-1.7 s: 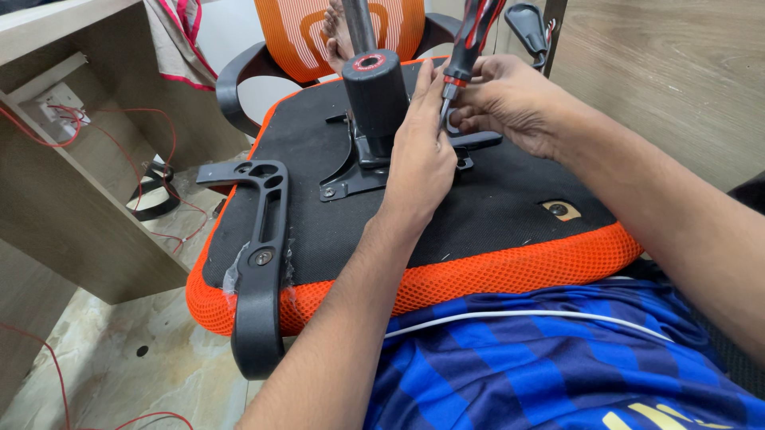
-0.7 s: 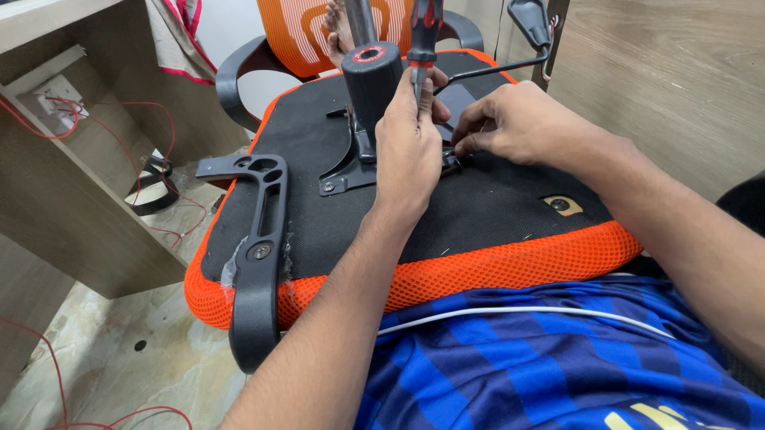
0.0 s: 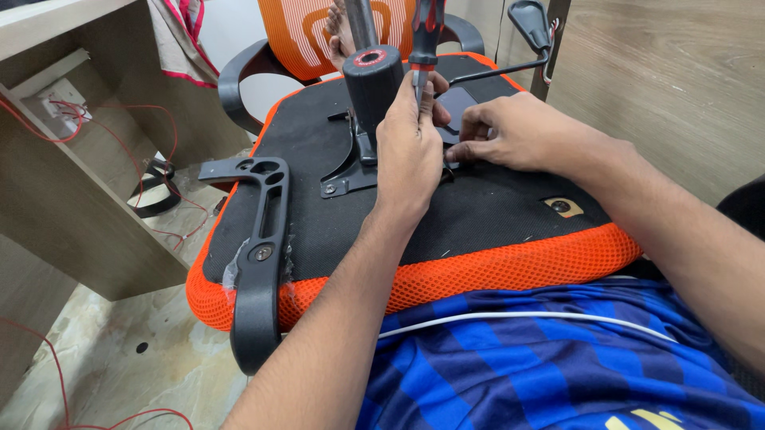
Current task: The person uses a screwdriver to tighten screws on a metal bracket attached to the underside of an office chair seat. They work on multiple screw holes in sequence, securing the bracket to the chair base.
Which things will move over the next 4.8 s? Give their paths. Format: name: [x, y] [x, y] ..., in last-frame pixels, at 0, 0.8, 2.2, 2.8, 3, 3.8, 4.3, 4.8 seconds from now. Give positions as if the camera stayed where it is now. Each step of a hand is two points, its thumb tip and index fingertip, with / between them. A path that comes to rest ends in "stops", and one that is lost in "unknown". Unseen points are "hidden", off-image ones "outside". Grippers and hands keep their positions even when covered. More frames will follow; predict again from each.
red and black screwdriver: [422, 62] [419, 67] [414, 63] [414, 63] [416, 62] [420, 69] [422, 66] [447, 64]
left hand: [428, 85]/[444, 92] [425, 84]/[439, 92] [422, 84]/[433, 94] [422, 78]/[433, 87] [423, 77]/[435, 85] [432, 89]/[438, 103] [415, 92]/[431, 93] [442, 99]/[436, 66]
right hand: [454, 158]/[468, 141] [456, 162]/[474, 150] [453, 160]/[462, 139] [456, 166]/[470, 150] [455, 163]/[456, 145] [455, 158]/[450, 145] [453, 163]/[458, 150] [456, 53]/[439, 43]

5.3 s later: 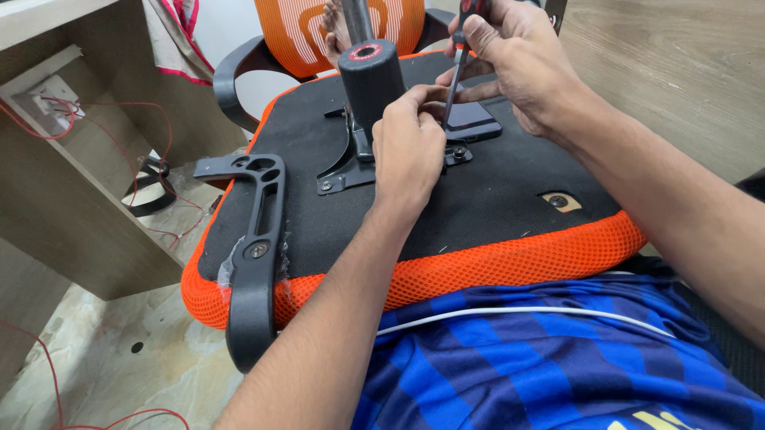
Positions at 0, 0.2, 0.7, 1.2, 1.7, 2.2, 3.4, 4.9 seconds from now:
red and black screwdriver: [463, 50] [468, 38] [473, 40] [470, 41] [460, 41] [443, 49] [459, 36] [458, 46]
left hand: [420, 113]/[441, 95] [417, 115]/[436, 100] [421, 117]/[442, 102] [438, 114]/[452, 95] [465, 117]/[461, 107] [465, 116]/[461, 108] [467, 112]/[465, 112] [468, 110]/[471, 112]
right hand: [470, 18]/[457, 29] [470, 7]/[457, 24] [475, 15]/[463, 30] [465, 25]/[458, 32] [441, 45]/[449, 18] [438, 60]/[437, 24] [444, 49]/[454, 14] [455, 34]/[452, 1]

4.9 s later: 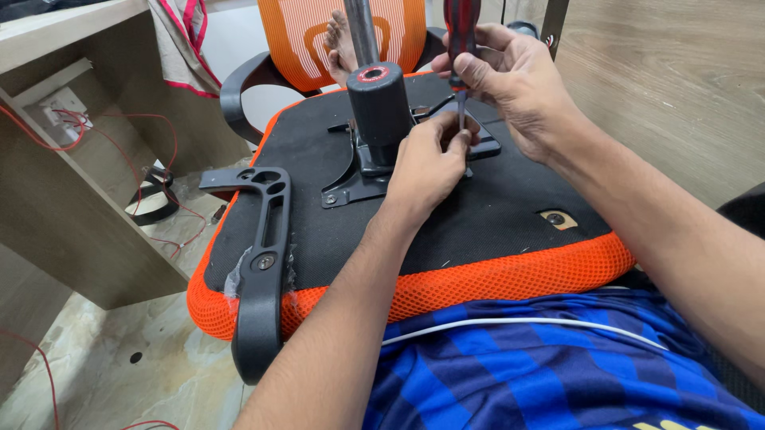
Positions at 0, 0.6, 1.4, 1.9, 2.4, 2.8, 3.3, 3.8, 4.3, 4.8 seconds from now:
left hand: [470, 133]/[472, 134] [470, 135]/[464, 127] [467, 134]/[475, 127] [464, 127]/[479, 109] [468, 129]/[477, 125] [468, 127]/[477, 125] [469, 129]/[473, 128] stops
right hand: [458, 65]/[455, 34] [444, 75]/[450, 46] [461, 63]/[456, 39] [456, 57]/[461, 38] [459, 63]/[461, 48] [466, 65]/[460, 46] [460, 64]/[444, 51] [464, 58]/[447, 50] [467, 55]/[445, 48] [462, 58]/[442, 46]

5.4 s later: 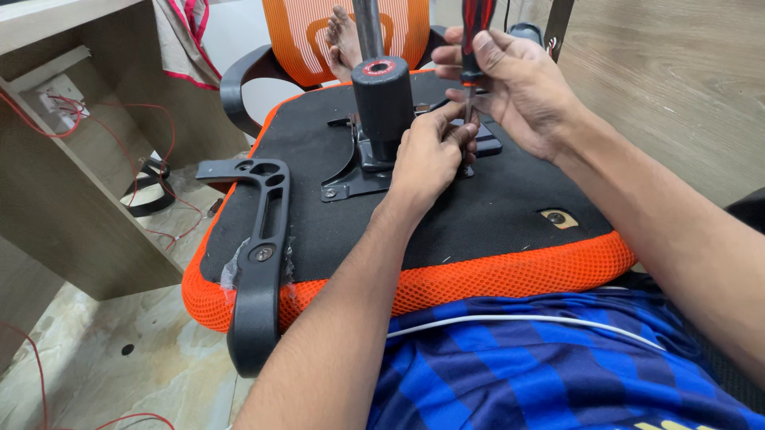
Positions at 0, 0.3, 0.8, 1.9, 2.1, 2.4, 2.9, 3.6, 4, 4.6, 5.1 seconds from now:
red and black screwdriver: [470, 76] [470, 72] [466, 72] [464, 74] [471, 74] [470, 73] [465, 71] [502, 56] [461, 62] [332, 100] [316, 107]
left hand: [473, 126]/[479, 126] [476, 124]/[479, 121] [475, 119]/[480, 121] [472, 119]/[480, 124] [475, 117]/[483, 124] [472, 123]/[477, 123] [468, 118]/[478, 126] [461, 173]/[437, 176] [419, 167]/[417, 170] [267, 165]/[274, 165] [263, 165]/[281, 173]
right hand: [480, 44]/[455, 38] [465, 45]/[455, 45] [490, 36]/[468, 50] [500, 71]/[475, 58] [486, 33]/[452, 24] [472, 41]/[458, 40] [465, 21]/[441, 12] outside/[505, 6] outside/[459, 19] [329, 64]/[318, 39] [306, 75]/[299, 40]

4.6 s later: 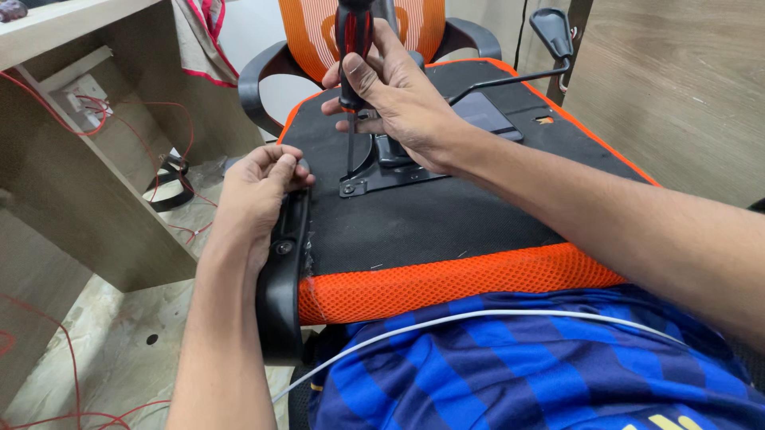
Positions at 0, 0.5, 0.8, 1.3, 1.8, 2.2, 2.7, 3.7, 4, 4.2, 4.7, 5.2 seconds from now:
red and black screwdriver: [351, 93] [335, 100] [333, 102] [341, 103] [339, 101] [338, 100] [330, 103] [318, 104] stops
left hand: [286, 160]/[293, 161] [283, 160]/[301, 168] [290, 165]/[308, 172] [291, 164]/[309, 168] [294, 161]/[312, 164] [296, 155]/[313, 161] [355, 165]/[352, 168] [348, 160]/[351, 155] [349, 159]/[338, 151] [349, 160]/[337, 154] [354, 162]/[334, 167] [349, 166]/[329, 175]
right hand: [349, 57]/[336, 32] [325, 68]/[318, 34] [317, 77]/[317, 36] [330, 71]/[327, 32] [329, 66]/[329, 24] [328, 67]/[325, 47] [312, 57]/[311, 67] [305, 89]/[288, 84] [300, 108]/[316, 88] [311, 104]/[310, 98] [311, 103]/[306, 91] [313, 113]/[307, 88]

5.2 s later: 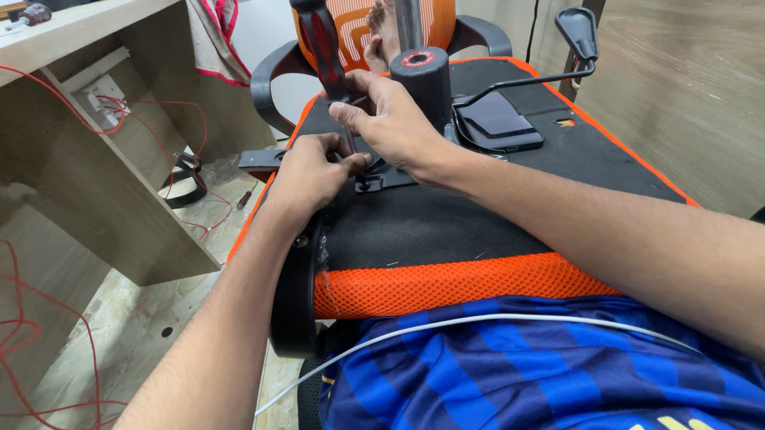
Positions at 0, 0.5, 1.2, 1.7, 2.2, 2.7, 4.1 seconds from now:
left hand: [367, 160]/[346, 170] [368, 164]/[348, 174] [370, 171]/[354, 172] [370, 162]/[365, 161] [370, 156]/[362, 159] [370, 159]/[363, 163] [366, 175]/[351, 170]
right hand: [334, 107]/[327, 82] [330, 108]/[330, 87] [340, 99]/[338, 75] [341, 99]/[335, 74] [344, 94]/[335, 72] [342, 104]/[339, 73] [330, 113]/[331, 59]

